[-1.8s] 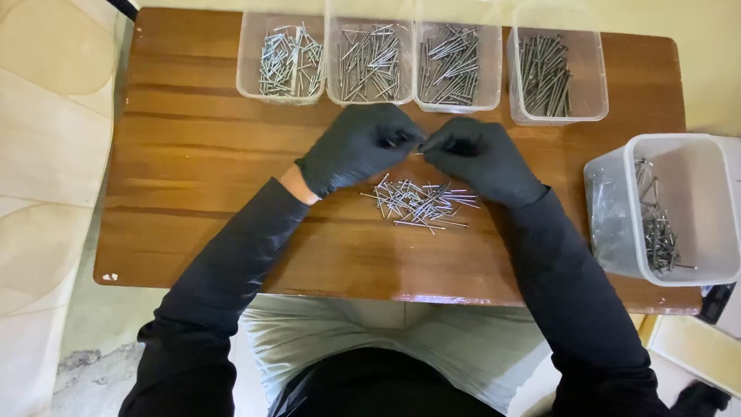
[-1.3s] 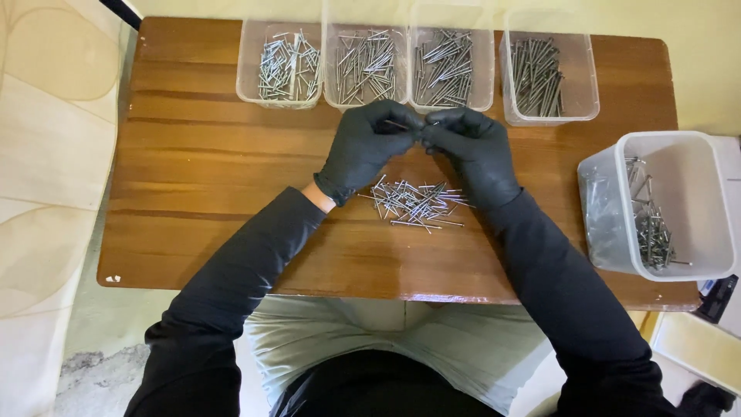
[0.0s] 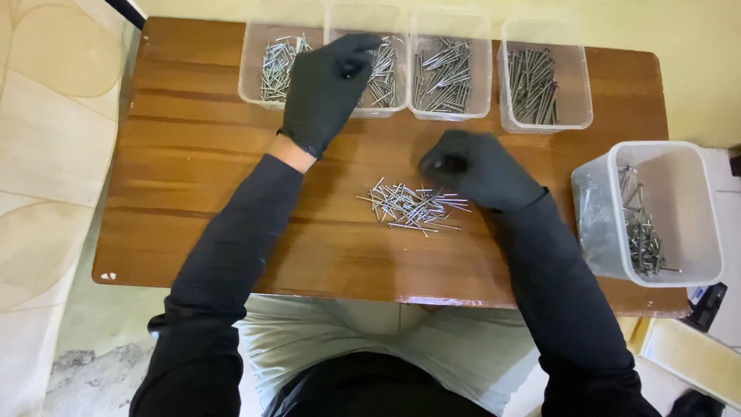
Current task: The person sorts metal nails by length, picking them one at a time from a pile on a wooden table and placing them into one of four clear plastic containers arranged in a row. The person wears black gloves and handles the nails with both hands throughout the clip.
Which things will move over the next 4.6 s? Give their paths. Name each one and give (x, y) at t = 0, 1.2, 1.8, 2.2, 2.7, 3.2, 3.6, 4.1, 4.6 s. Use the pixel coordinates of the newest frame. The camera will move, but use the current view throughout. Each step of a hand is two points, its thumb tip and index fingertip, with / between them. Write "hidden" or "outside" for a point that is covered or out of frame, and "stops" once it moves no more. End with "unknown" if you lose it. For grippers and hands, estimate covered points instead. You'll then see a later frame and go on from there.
small bunch of silver nails: hidden (427, 125) (423, 148) (431, 140) (441, 129) (452, 117) (442, 114) (509, 88) hidden
left hand: (367, 67)/(378, 41) (425, 138)/(425, 113) (398, 51)/(406, 23) (432, 72)/(438, 69) (449, 63)/(443, 66) (446, 125)/(446, 87) (446, 127)/(445, 93) (445, 46)/outside (535, 56)/(545, 59)
right hand: (434, 179)/(429, 171) (434, 132)/(433, 121) (431, 146)/(429, 142) (425, 153)/(417, 136) (466, 127)/(465, 111) (461, 112)/(467, 96) (448, 116)/(456, 99) (521, 86)/(528, 65) (431, 173)/(424, 167)

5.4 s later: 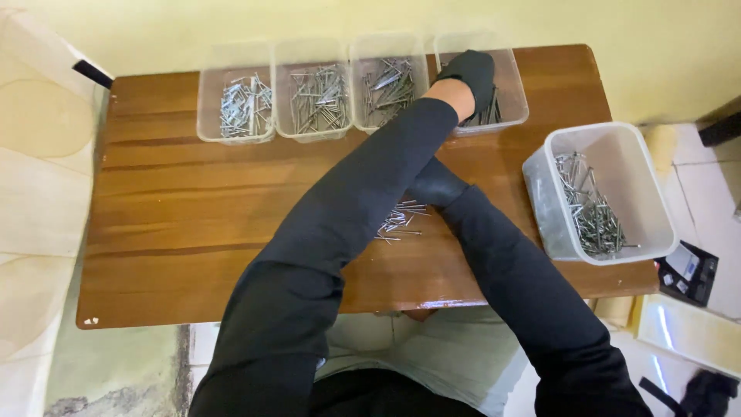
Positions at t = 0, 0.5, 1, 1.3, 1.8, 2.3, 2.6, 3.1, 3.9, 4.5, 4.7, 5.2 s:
left hand: (483, 84)/(478, 81) (388, 101)/(410, 48) (372, 102)/(386, 56) (468, 76)/(478, 28) (242, 123)/(243, 116) (238, 109)/(235, 103) (241, 109)/(238, 101) (348, 161)/(342, 147) (224, 110)/(227, 90) (326, 158)/(329, 137) (351, 162)/(348, 144) (284, 125)/(292, 104)
right hand: (372, 177)/(368, 167) (398, 143)/(397, 128) (394, 127)/(398, 115) (376, 157)/(375, 145) (374, 164)/(369, 153) (368, 164)/(364, 153) (369, 165)/(364, 154) (372, 156)/(373, 146) (361, 208)/(355, 199) (364, 169)/(361, 167) (367, 156)/(366, 150) (366, 177)/(359, 164)

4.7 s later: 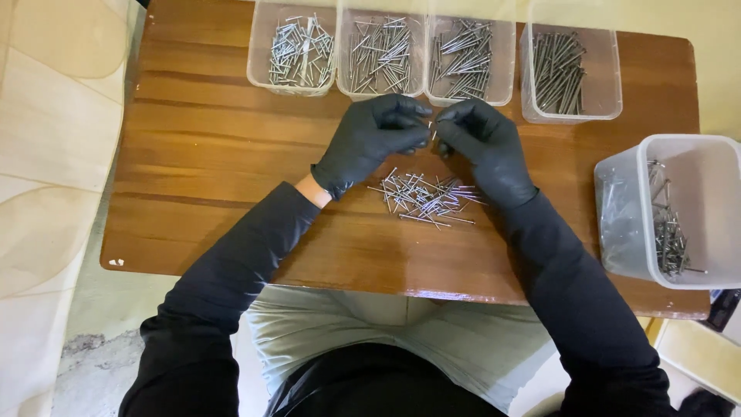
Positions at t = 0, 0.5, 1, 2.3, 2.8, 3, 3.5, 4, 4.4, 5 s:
small bunch of steel nails: hidden hidden hidden hidden (425, 143) (428, 132) (431, 135) (439, 128) (440, 126) (447, 108)
left hand: (427, 133)/(424, 112) (360, 79)/(376, 55) (338, 70)/(348, 49) (335, 64)/(341, 44) (423, 148)/(423, 123) (428, 143)/(427, 119) (408, 119)/(413, 97) (376, 51)/(377, 51) (377, 58)/(374, 46) (439, 119)/(445, 88)
right hand: (443, 128)/(442, 122) (437, 152)/(434, 137) (431, 161)/(431, 160) (421, 180)/(418, 174) (435, 143)/(435, 131) (434, 137)/(436, 126) (434, 152)/(439, 135) (442, 141)/(434, 130) (441, 142)/(438, 124) (444, 132)/(451, 113)

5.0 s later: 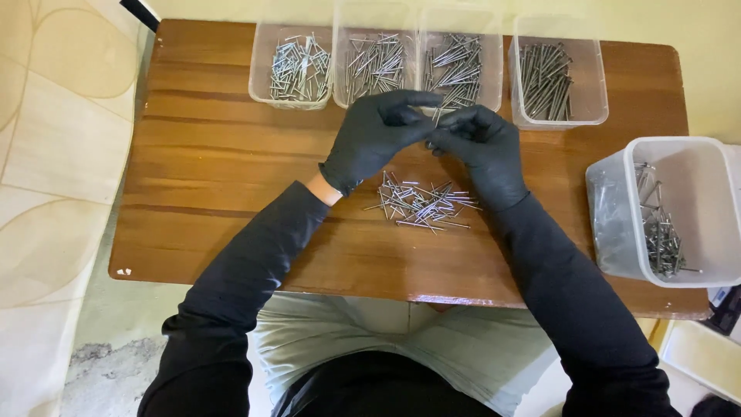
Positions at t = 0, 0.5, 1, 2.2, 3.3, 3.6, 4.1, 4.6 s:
small bunch of steel nails: (437, 116) (424, 136) (453, 118) hidden hidden hidden hidden hidden
left hand: (429, 127)/(433, 97) (438, 57)/(448, 36) (465, 77)/(464, 72) (445, 79)/(450, 63) (418, 142)/(416, 117) (427, 107)/(429, 85) (541, 49)/(540, 47) (536, 49)/(533, 45)
right hand: (436, 139)/(441, 121) (429, 158)/(429, 134) (453, 136)/(460, 117) (405, 184)/(403, 178) (436, 130)/(436, 120) (434, 131)/(430, 124) (426, 157)/(424, 151) (428, 154)/(422, 143)

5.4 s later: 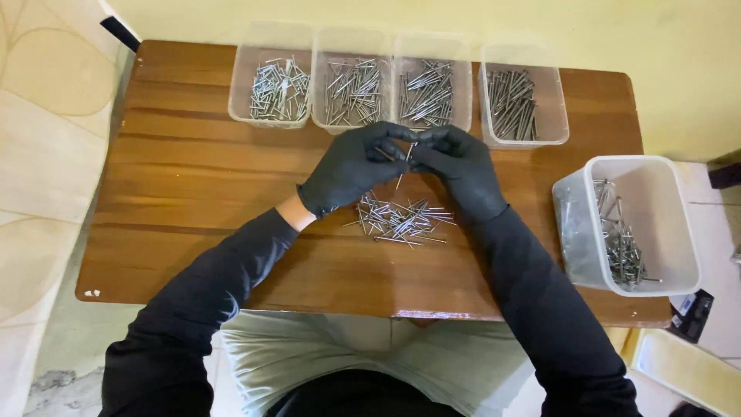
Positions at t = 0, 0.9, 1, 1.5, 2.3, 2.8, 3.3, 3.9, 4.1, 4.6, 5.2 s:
small bunch of mixed-length nails: (409, 155) (407, 171) (406, 172) (403, 170) (407, 155) (400, 149) (385, 137) (382, 147) hidden hidden hidden
left hand: (403, 169)/(410, 135) (305, 65)/(303, 61) (284, 92)/(284, 81) (284, 98)/(275, 86) (390, 144)/(394, 129) (399, 159)/(397, 137) (381, 148)/(389, 131) (385, 150)/(381, 135) (395, 156)/(395, 138) (281, 85)/(280, 73) (345, 65)/(351, 57)
right hand: (417, 153)/(420, 135) (412, 169)/(408, 157) (410, 166)/(405, 156) (408, 166)/(403, 154) (418, 147)/(418, 141) (405, 154)/(409, 148) (383, 203)/(390, 199) (406, 175)/(405, 173) (396, 162)/(404, 144) (405, 174)/(400, 152) (404, 174)/(398, 154)

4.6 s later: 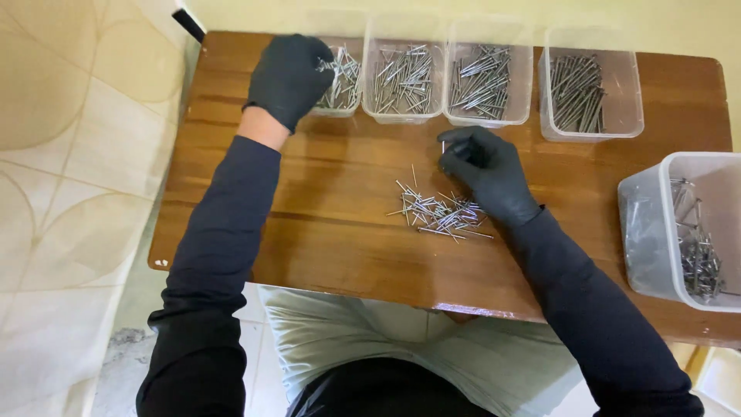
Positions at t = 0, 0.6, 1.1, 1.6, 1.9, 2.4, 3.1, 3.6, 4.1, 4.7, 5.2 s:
medium silver nail: (442, 147) (442, 148) (446, 133) (448, 137) (446, 135) (442, 133) (437, 130) (443, 140) (446, 140) hidden hidden
left hand: (326, 71)/(325, 58) (390, 50)/(396, 42) (440, 140)/(441, 117) (447, 139)/(447, 117) (453, 136)/(451, 116) (411, 114)/(413, 93) (434, 145)/(439, 120) (443, 152)/(445, 118) (454, 155)/(451, 126) (399, 105)/(403, 79) (388, 78)/(399, 56)
right hand: (446, 165)/(443, 141) (446, 165)/(440, 144) (447, 147)/(454, 132) (444, 146)/(451, 135) (441, 150)/(453, 137) (434, 162)/(430, 153) (458, 138)/(455, 127) (450, 141)/(453, 133) (455, 141)/(465, 132) (458, 205)/(451, 196) (461, 192)/(460, 186)

